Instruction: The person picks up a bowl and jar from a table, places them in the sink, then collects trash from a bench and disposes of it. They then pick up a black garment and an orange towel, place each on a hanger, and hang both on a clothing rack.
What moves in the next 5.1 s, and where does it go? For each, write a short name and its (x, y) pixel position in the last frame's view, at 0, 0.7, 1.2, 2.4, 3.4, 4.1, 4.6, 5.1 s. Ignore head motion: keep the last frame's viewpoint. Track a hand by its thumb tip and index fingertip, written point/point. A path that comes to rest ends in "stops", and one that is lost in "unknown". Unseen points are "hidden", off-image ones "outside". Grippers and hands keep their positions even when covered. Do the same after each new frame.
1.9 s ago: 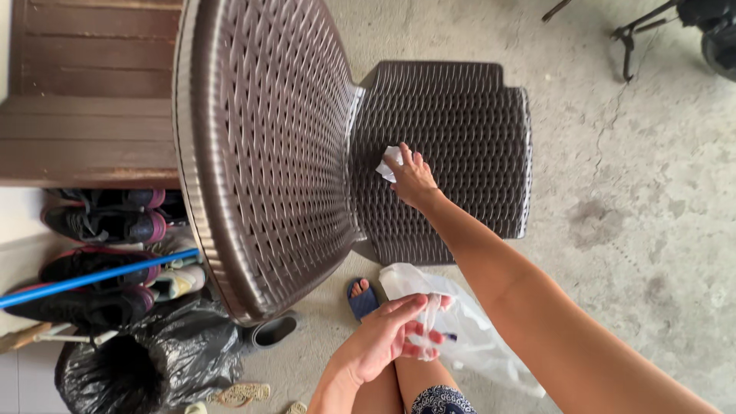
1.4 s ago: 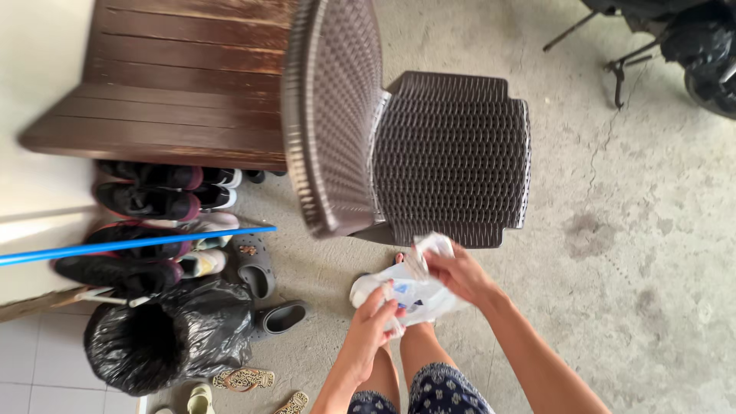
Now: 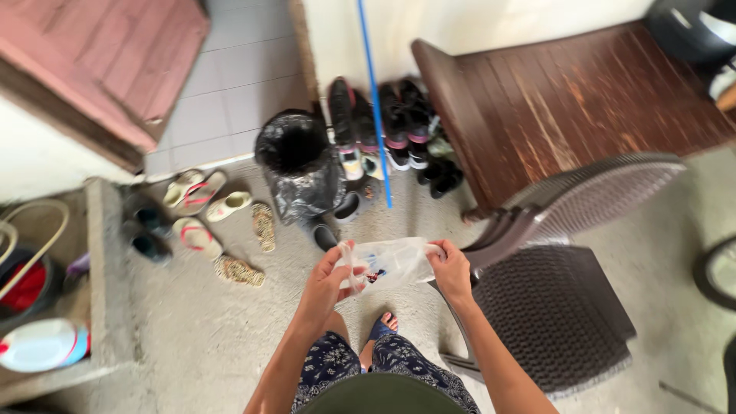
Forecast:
translucent white plastic bag: (389, 262) (219, 253) (133, 281) (46, 87) (87, 63) (178, 80) (268, 106) (270, 112)
left hand: (347, 269)/(353, 245) (219, 298)/(176, 242) (141, 240)/(146, 235) outside/(0, 4) (80, 32)/(91, 36) (188, 76)/(196, 83) (238, 118)/(246, 119) (243, 134)/(249, 133)
right hand: (428, 251)/(432, 244) (162, 291)/(168, 284) (172, 202)/(177, 193) (41, 11)/outside (86, 34)/(96, 33) (176, 64)/(181, 62) (267, 108)/(274, 113) (274, 121)/(274, 122)

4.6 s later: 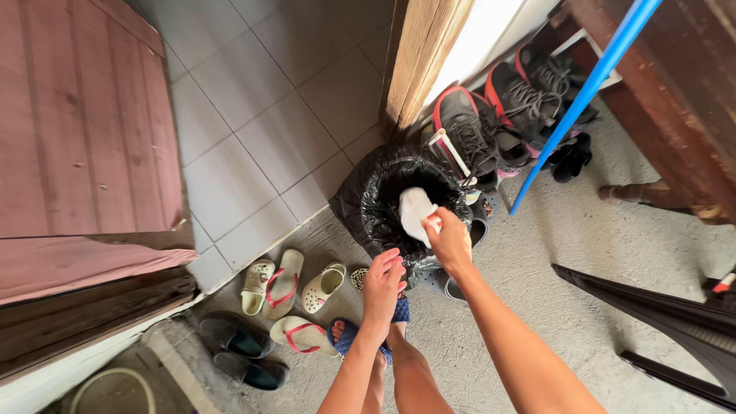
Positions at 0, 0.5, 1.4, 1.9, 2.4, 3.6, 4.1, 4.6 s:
translucent white plastic bag: (417, 214) (392, 198) hidden hidden hidden hidden hidden hidden
left hand: (398, 265)/(398, 252) (385, 263)/(385, 251) (213, 128)/(142, 64) outside outside outside outside outside
right hand: (422, 221)/(431, 221) (408, 214)/(405, 213) (266, 74)/(255, 4) outside outside outside outside outside

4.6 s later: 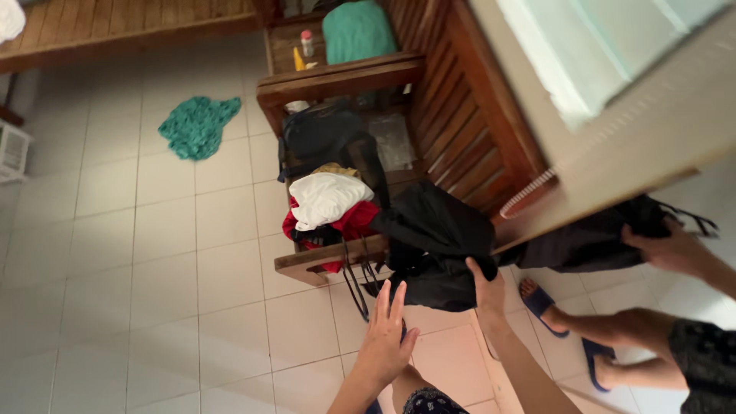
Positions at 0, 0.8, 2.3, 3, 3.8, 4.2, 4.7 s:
black garment: (437, 247) outside (322, 386) (325, 374) (318, 391) (319, 409) (297, 394)
black plastic hanger: (361, 282) (361, 282) (361, 282) (358, 281) (300, 350) (316, 372) (369, 413)
left hand: (418, 330)/(400, 282) outside outside (302, 385)/(309, 390) (267, 389)/(290, 391) (309, 408)/(311, 403) (208, 395)/(236, 382)
right hand: (473, 261)/(480, 264) outside (378, 295)/(374, 292) (358, 281)/(355, 268) (383, 372)/(365, 360) (334, 320)/(314, 364) (335, 374)/(333, 369)

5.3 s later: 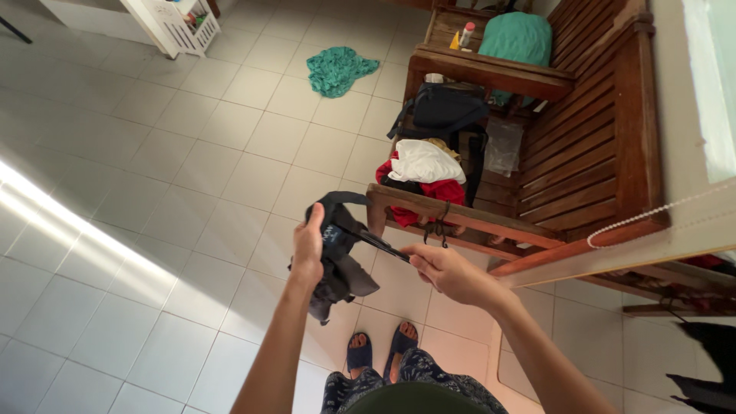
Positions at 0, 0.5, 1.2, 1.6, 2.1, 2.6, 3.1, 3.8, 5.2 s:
black garment: (337, 259) (359, 249) (349, 261) (328, 220) (194, 252) (102, 202) outside outside outside
black plastic hanger: (385, 246) (401, 275) (355, 252) (308, 183) (182, 186) (47, 179) outside outside outside
left hand: (316, 203)/(331, 210) (341, 195)/(360, 204) (304, 268)/(290, 251) (262, 239)/(250, 244) (154, 216)/(164, 214) (38, 196)/(39, 197) outside outside outside
right hand: (411, 258)/(402, 257) (375, 246)/(368, 245) (356, 214)/(352, 209) (300, 195)/(305, 193) (189, 201)/(182, 207) (71, 188)/(77, 201) outside outside outside

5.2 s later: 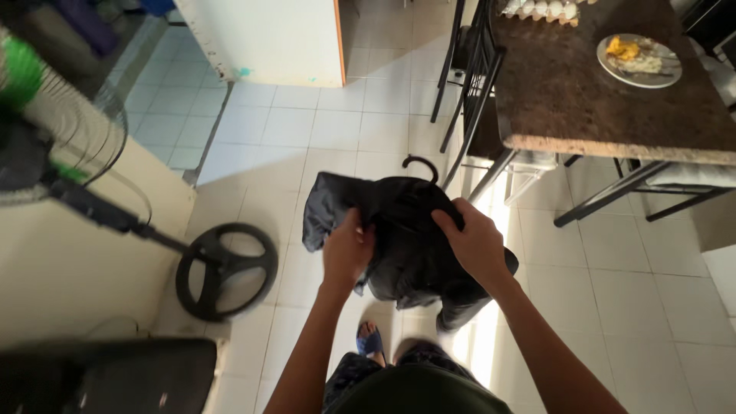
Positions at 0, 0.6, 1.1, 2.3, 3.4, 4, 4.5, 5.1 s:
black garment: (405, 244) outside outside outside outside outside outside outside
black plastic hanger: (421, 175) outside outside outside outside outside outside outside
left hand: (370, 224)/(358, 216) (398, 45)/(394, 38) outside outside outside outside outside outside
right hand: (434, 212)/(449, 216) (437, 24)/(446, 39) outside outside outside outside outside outside

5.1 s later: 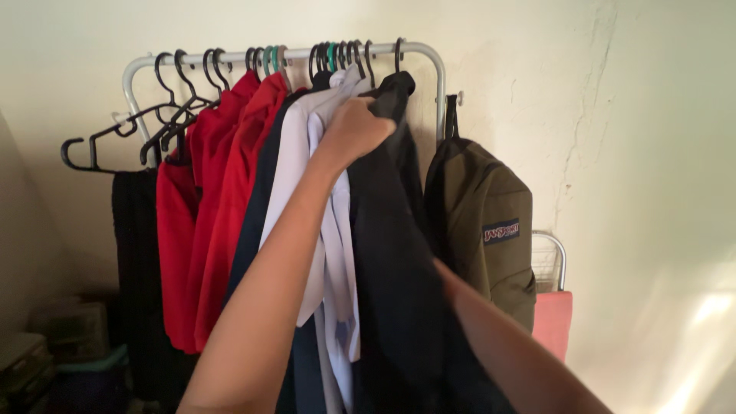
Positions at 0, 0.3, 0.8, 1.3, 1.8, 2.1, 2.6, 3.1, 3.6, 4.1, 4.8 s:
black garment: (408, 253) (398, 272) (403, 259) (400, 270) (399, 286) (422, 314) (422, 314) (422, 314) hidden hidden hidden
left hand: (384, 126)/(382, 113) (396, 175)/(368, 108) (398, 269)/(369, 237) (389, 362)/(370, 334) outside/(390, 399) outside/(401, 404) outside outside unknown
right hand: (360, 244)/(353, 240) (396, 169)/(370, 169) (383, 293)/(391, 244) (395, 389)/(391, 361) outside outside/(457, 385) outside outside unknown

